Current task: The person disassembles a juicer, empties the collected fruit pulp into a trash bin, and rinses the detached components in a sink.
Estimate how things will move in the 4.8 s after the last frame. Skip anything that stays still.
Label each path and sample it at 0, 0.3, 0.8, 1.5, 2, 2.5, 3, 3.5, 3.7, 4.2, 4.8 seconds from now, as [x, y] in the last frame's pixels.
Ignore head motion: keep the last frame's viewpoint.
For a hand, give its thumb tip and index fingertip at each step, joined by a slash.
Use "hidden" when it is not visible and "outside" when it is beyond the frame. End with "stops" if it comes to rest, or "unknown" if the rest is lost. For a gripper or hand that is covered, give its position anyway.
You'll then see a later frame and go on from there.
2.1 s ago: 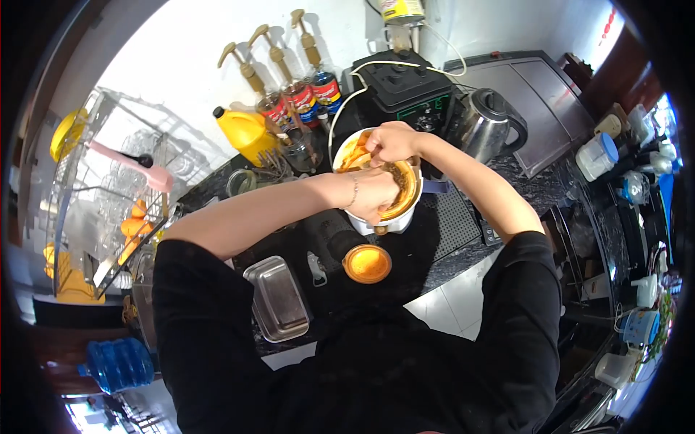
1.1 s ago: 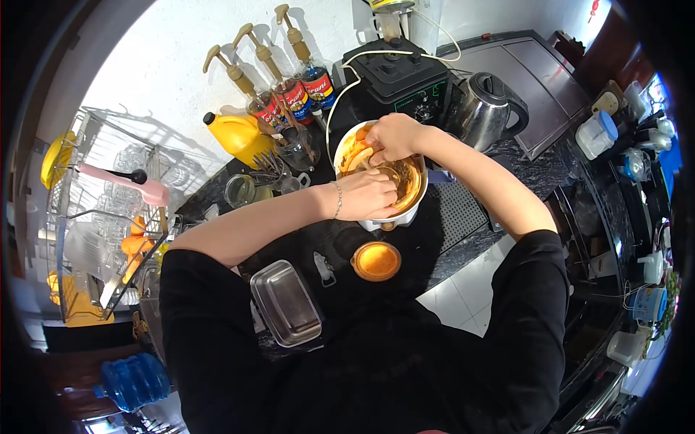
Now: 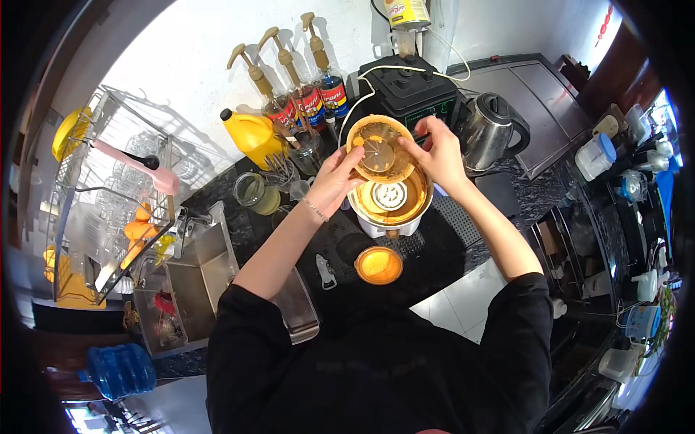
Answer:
juicer mesh filter basket: [380, 150] [384, 150] [375, 140] [375, 122] [369, 126] [363, 133] [362, 139] [359, 146] [358, 137] [344, 132] [191, 284]
left hand: [362, 152]/[369, 148] [369, 153]/[373, 146] [364, 149]/[361, 131] [368, 141]/[355, 107] [359, 143]/[348, 109] [355, 138]/[346, 110] [353, 123]/[345, 117] [369, 118]/[355, 125] [369, 115]/[349, 114] [334, 118]/[327, 117] [176, 295]/[188, 287]
right hand: [407, 138]/[418, 145] [376, 147]/[382, 138] [380, 141]/[379, 131] [377, 147]/[376, 140] [374, 176]/[369, 154] [372, 179]/[372, 145] unknown

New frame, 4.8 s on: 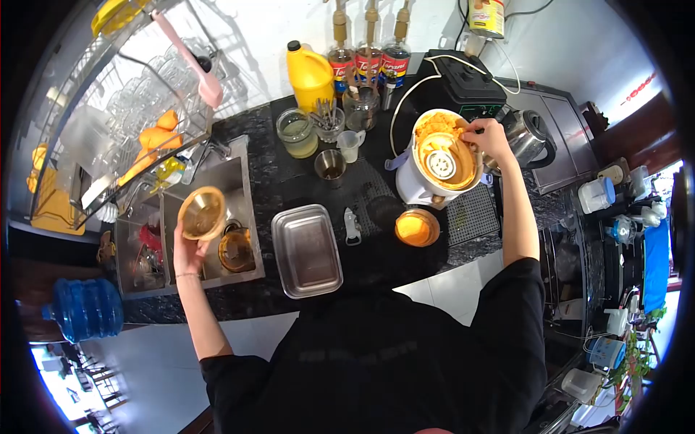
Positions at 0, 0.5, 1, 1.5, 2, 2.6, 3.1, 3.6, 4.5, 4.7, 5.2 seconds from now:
juicer mesh filter basket: [202, 214] [198, 249] [208, 253] [214, 261] [213, 265] [214, 262] stops
left hand: [182, 222]/[196, 217] [188, 252]/[195, 251] [208, 261]/[213, 261] [213, 266]/[217, 267] [206, 259]/[211, 257] [201, 241]/[183, 236] [371, 140]/[371, 125] [419, 106]/[428, 125] [429, 116]/[438, 125] stops
right hand: [467, 140]/[467, 132] [462, 131]/[466, 128] [434, 126]/[448, 134] [436, 123]/[449, 132] [425, 132]/[433, 139] [431, 139]/[428, 137] [426, 121]/[423, 136] [427, 118]/[432, 144] [443, 109]/[454, 132] [436, 108]/[443, 130] [442, 100]/[451, 132]

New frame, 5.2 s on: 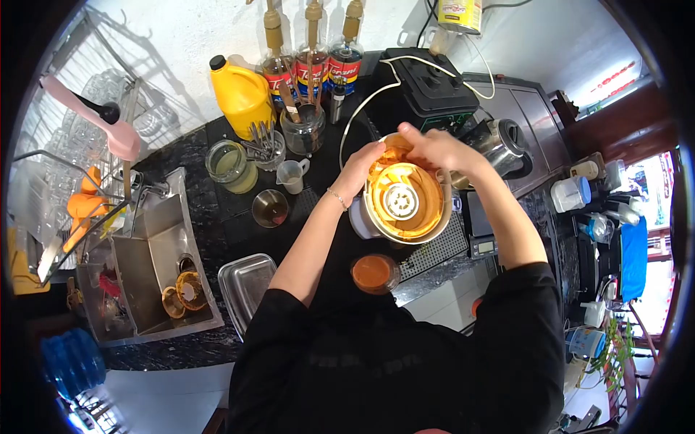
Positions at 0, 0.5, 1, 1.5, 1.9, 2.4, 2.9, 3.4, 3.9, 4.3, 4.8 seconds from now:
left hand: [381, 143]/[393, 146] [380, 143]/[394, 149] [376, 136]/[394, 143] [374, 135]/[394, 143] [370, 134]/[393, 144] [380, 141]/[396, 145] stops
right hand: [403, 123]/[413, 157] [396, 145]/[404, 171] [392, 144]/[391, 148] [392, 151]/[388, 159] [389, 163]/[390, 164] [407, 117]/[409, 141] [401, 161]/[424, 164] [393, 150]/[423, 153] [397, 148]/[400, 168] [383, 180]/[387, 176] [389, 225]/[386, 213]

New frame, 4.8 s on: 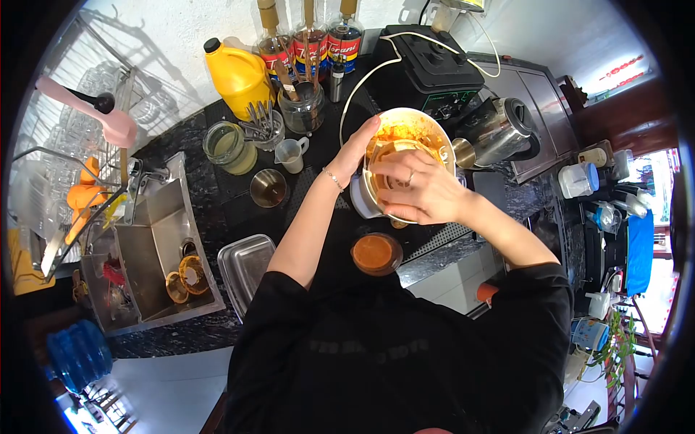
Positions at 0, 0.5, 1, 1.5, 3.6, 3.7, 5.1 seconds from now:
right hand: [388, 202]/[385, 190] [399, 210]/[390, 209] [433, 217]/[432, 210] [449, 195]/[446, 182] [452, 153]/[452, 149] [450, 151]/[450, 146] [424, 131]/[420, 138]

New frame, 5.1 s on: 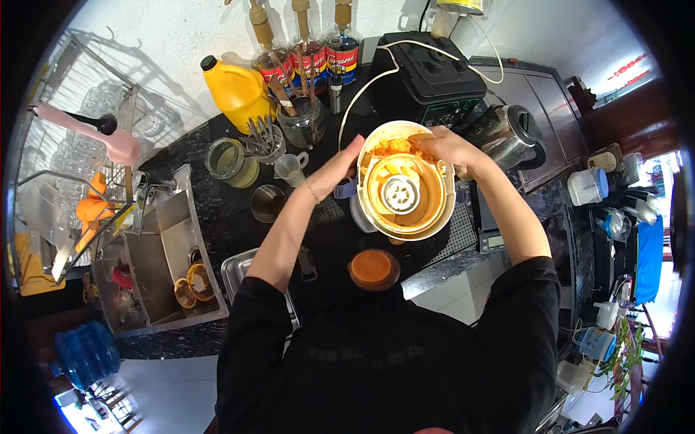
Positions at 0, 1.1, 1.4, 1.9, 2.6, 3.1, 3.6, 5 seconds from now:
white juicer bowl housing: [405, 181] [211, 249] [156, 300] [150, 290] [178, 237] [189, 240] [189, 240] hidden
translucent pulp container: [397, 146] [157, 276] [129, 296] [137, 298] [117, 302] [123, 293] [168, 298] [173, 296]
left hand: [366, 140]/[379, 154] [190, 308]/[172, 272] [142, 311]/[124, 294] [143, 302]/[130, 286] [122, 309]/[111, 302] [131, 306]/[119, 295] [143, 358]/[129, 348] [178, 422]/[179, 423]
right hand: [422, 145]/[418, 151] [188, 224]/[196, 220] [124, 287]/[130, 283] [121, 277]/[130, 275] [180, 236]/[188, 240] [154, 294]/[153, 280] [175, 307]/[167, 296] [177, 302]/[178, 293]

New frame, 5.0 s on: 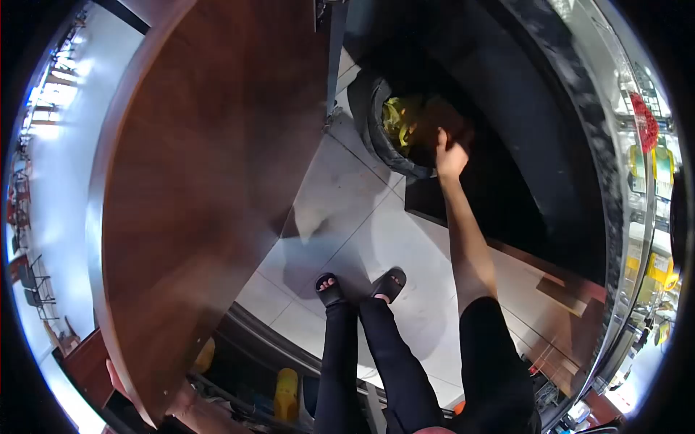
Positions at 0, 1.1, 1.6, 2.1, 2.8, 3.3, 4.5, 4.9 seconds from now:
translucent pulp container: [440, 125] [438, 154] [423, 146] [404, 153] [396, 156] [398, 152] [387, 193] [412, 427]
brown wooden cabinet door: [206, 184] [184, 165] stops
left hand: [120, 370]/[109, 349] [255, 299]/[256, 287] [400, 185]/[400, 181] [404, 153]/[401, 143] [386, 132]/[386, 139] [388, 131]/[394, 136] [380, 199]/[359, 180] unknown
right hand: [435, 137]/[454, 137] [461, 157]/[467, 157] [439, 146]/[456, 135] [396, 205]/[406, 195] [358, 191]/[358, 188] [359, 179]/[358, 174] [429, 185]/[411, 164] [481, 392]/[465, 347]

